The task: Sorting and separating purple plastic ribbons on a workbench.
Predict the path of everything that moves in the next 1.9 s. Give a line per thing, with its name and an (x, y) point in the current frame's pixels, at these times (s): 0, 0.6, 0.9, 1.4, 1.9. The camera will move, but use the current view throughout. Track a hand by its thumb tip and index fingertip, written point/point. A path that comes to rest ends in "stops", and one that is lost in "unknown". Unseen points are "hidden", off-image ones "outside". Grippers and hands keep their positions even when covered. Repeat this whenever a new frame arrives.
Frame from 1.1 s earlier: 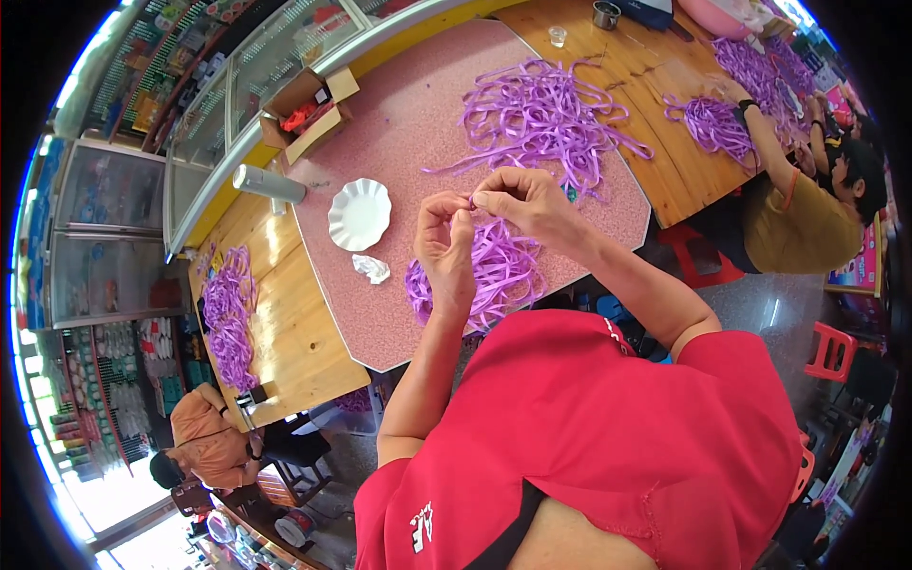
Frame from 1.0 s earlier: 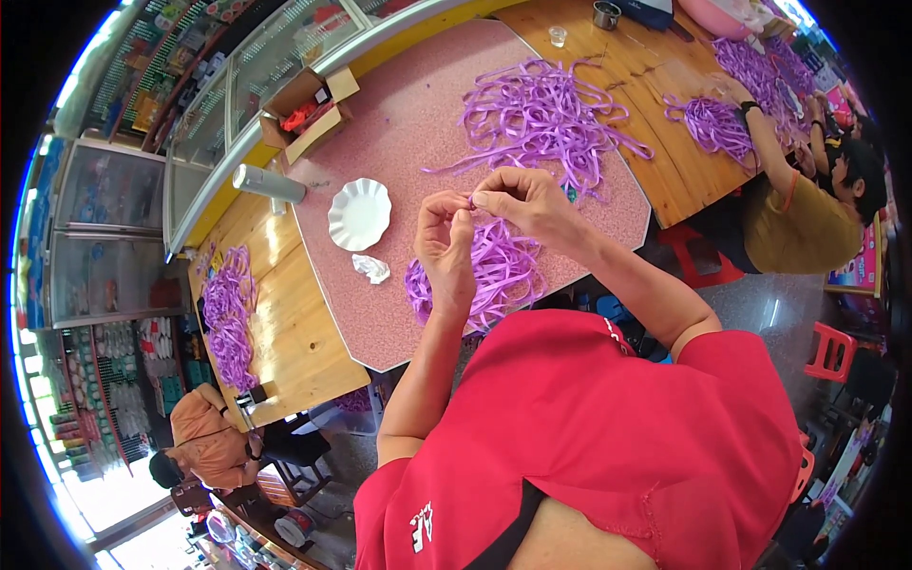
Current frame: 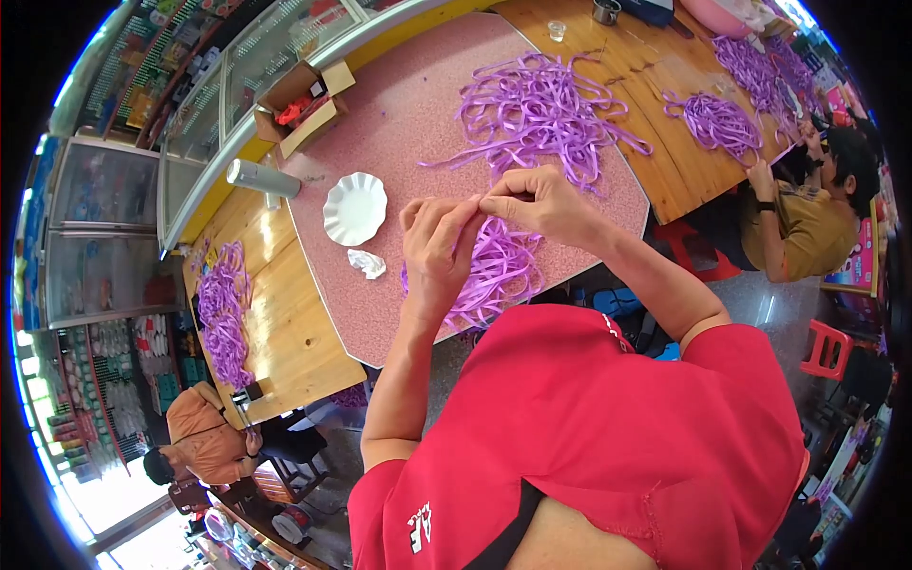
purple plastic ribbon strand: (479, 207) (489, 242) (489, 232) (487, 232) (483, 192)
left hand: (481, 220)/(478, 198) (476, 264)/(478, 255) (479, 247)/(485, 243) (482, 240)/(484, 241) (527, 208)/(525, 191)
right hand: (487, 206)/(486, 209) (499, 238)/(506, 238) (500, 224)/(503, 226) (498, 227)/(502, 225) (511, 170)/(509, 184)

